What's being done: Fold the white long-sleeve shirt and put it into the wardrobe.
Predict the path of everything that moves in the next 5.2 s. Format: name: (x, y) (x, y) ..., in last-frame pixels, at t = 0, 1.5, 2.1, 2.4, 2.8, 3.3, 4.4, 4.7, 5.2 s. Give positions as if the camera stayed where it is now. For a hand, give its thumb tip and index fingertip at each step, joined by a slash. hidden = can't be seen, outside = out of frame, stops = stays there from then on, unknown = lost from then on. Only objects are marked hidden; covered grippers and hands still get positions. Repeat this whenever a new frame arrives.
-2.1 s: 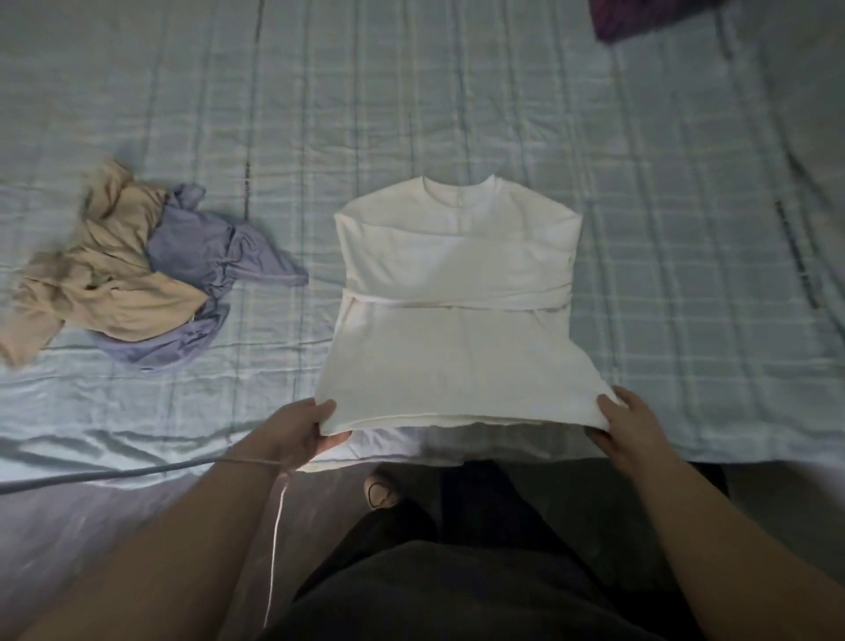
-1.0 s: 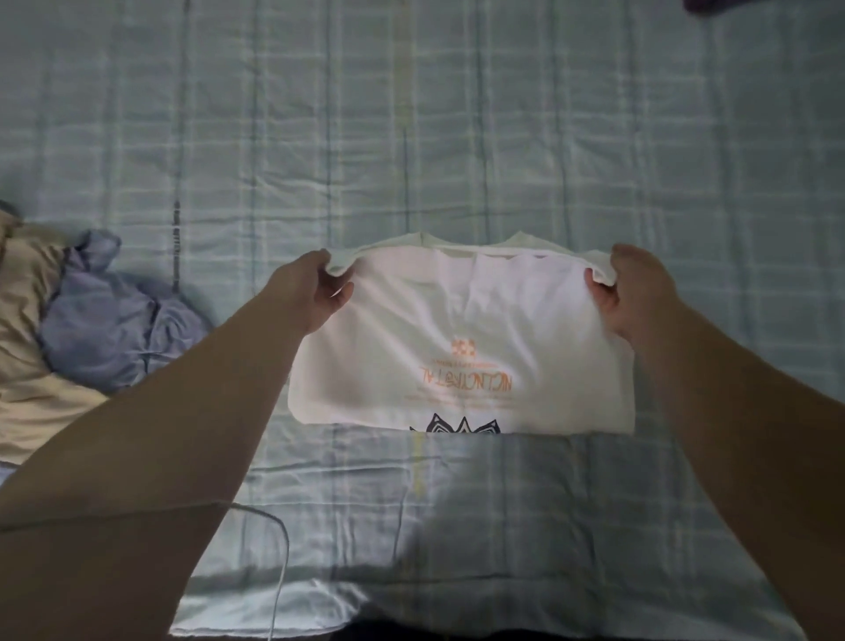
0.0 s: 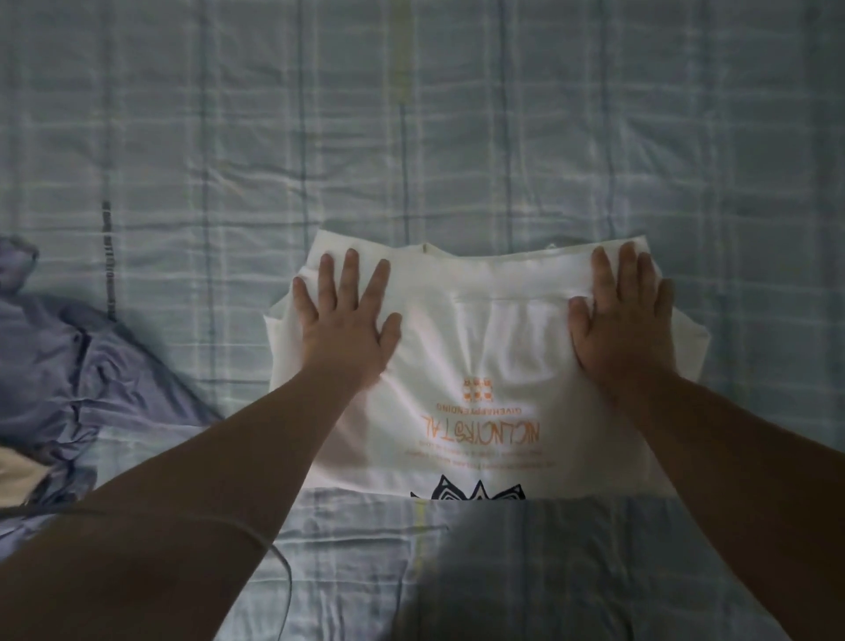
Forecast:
white long-sleeve shirt with mandala print: (482, 373) (487, 393) (511, 376) (523, 360) (520, 377) (431, 411) (323, 381) (348, 378) (356, 382)
left hand: (392, 314)/(374, 264) (425, 424)/(426, 392) (709, 363)/(673, 335) (713, 361)/(671, 320) (701, 343)/(715, 307) (478, 298)/(517, 268) (280, 480)/(287, 415) (316, 498)/(329, 432) (297, 475)/(315, 418)
right hand: (579, 304)/(605, 256) (683, 461)/(679, 420) (691, 474)/(685, 464) (686, 468)/(682, 463) (682, 484)/(682, 486) (481, 511)/(474, 426) (366, 498)/(352, 420) (425, 493)/(399, 423) (430, 518)/(428, 441)

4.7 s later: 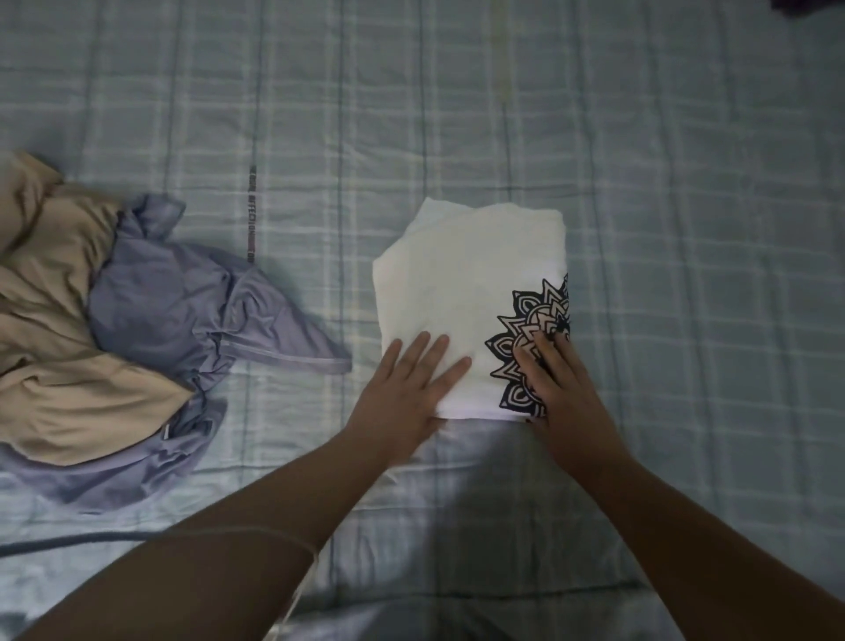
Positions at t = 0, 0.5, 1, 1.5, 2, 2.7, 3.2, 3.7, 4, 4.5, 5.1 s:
white long-sleeve shirt with mandala print: (473, 312) (479, 316) (490, 356) (488, 421) (505, 349) (495, 345) (489, 346) (491, 345) (490, 342) (553, 385) hidden
left hand: (439, 424)/(460, 356) (419, 405)/(444, 347) (420, 456)/(459, 398) (414, 543)/(462, 477) (433, 306)/(406, 284) (439, 337)/(408, 304) (473, 355)/(464, 312) (428, 327)/(397, 342) (439, 323)/(422, 353) (435, 379)/(430, 360) unknown
right hand: (539, 415)/(521, 348) (548, 434)/(539, 370) (572, 450)/(555, 402) (577, 531)/(544, 475) (601, 301)/(607, 293) (584, 298)/(591, 285) (525, 344)/(529, 302) (562, 319)/(570, 332) (567, 311)/(564, 340) (693, 330)/(663, 325) unknown

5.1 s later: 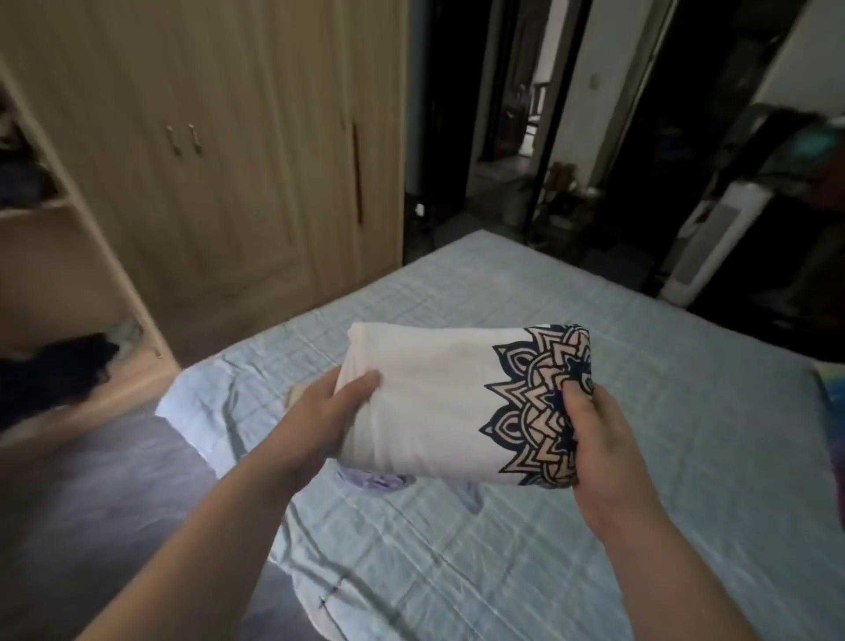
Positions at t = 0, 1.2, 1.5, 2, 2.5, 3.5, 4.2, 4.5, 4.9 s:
white long-sleeve shirt with mandala print: (462, 403) outside outside outside outside outside outside stops
left hand: (379, 371)/(386, 368) outside outside outside outside outside outside outside outside
right hand: (566, 386)/(551, 383) outside outside outside outside outside outside outside outside

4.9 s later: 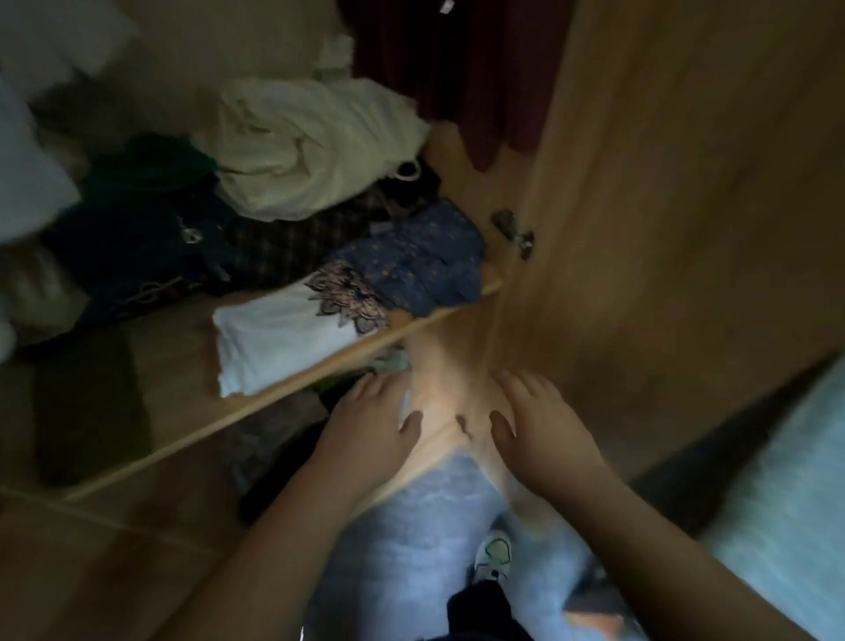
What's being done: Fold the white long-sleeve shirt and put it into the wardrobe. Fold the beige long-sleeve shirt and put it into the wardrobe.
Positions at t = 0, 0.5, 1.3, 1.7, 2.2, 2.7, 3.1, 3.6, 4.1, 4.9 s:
left hand: (417, 410)/(408, 366) (720, 588)/(715, 519) outside outside outside outside outside outside unknown
right hand: (495, 414)/(497, 376) outside outside outside outside outside outside outside unknown

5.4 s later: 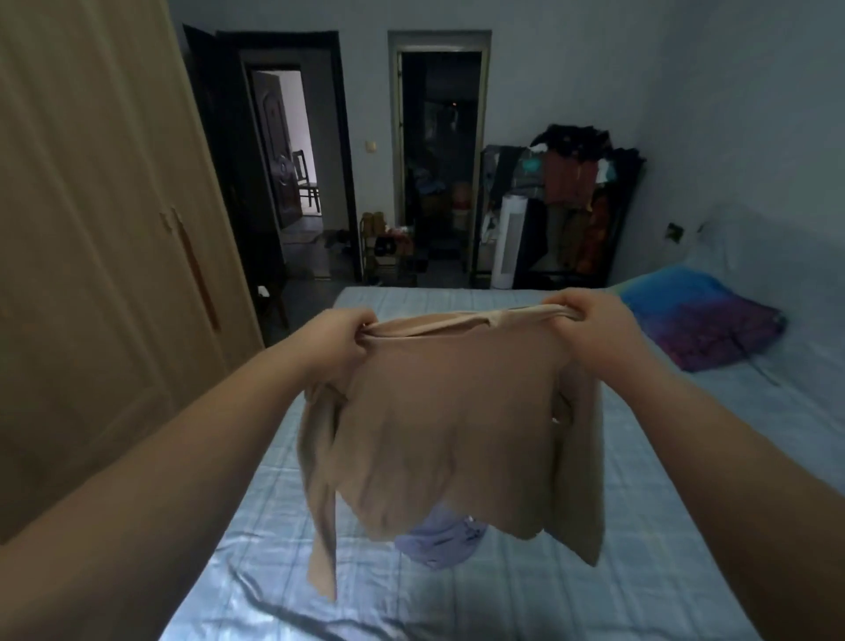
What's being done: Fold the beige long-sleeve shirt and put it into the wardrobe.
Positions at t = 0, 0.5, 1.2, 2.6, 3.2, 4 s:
beige long-sleeve shirt: (456, 430) (524, 458) (679, 422) (670, 474) (615, 492) (620, 505)
left hand: (361, 348)/(374, 340) (415, 337)/(419, 344) (585, 321)/(572, 336) (575, 394)/(575, 401) (546, 428)/(539, 429) (579, 447)/(567, 432)
right hand: (552, 311)/(536, 311) (648, 330)/(630, 324) (782, 333)/(791, 346) (695, 398)/(706, 408) (633, 432)/(642, 435) (611, 448)/(609, 434)

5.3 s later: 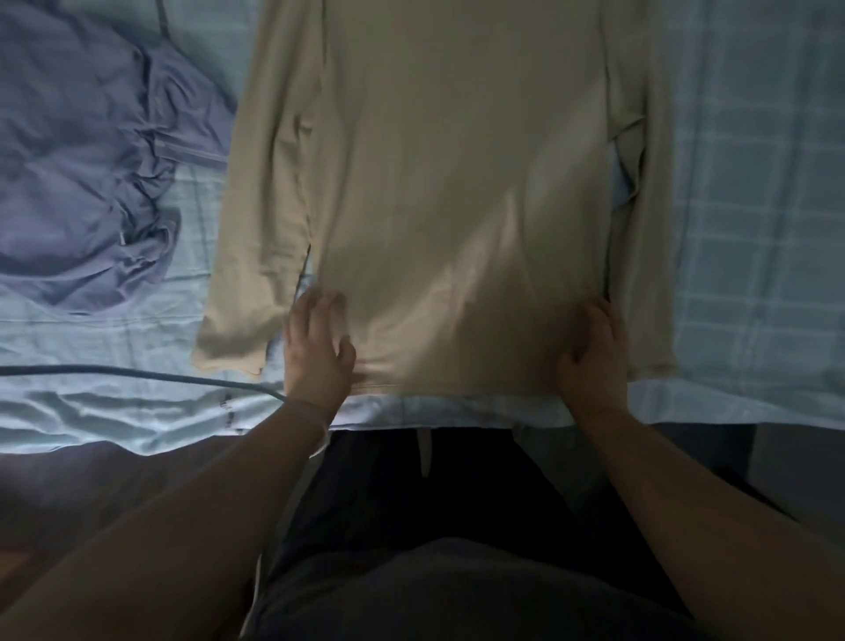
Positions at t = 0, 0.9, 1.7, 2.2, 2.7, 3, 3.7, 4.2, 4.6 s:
beige long-sleeve shirt: (462, 172) (461, 171) (360, 170) (118, 143) (215, 155) (242, 157) (213, 154) (229, 148) (220, 144)
left hand: (342, 340)/(334, 296) (283, 331)/(271, 326) (148, 314)/(143, 325) outside outside outside outside outside outside
right hand: (570, 352)/(584, 306) (531, 325)/(533, 296) (219, 237)/(222, 198) outside/(18, 28) (95, 150)/(90, 95) (186, 79)/(182, 68) (167, 34)/(174, 28) (98, 127)/(91, 71) (79, 139)/(77, 107)

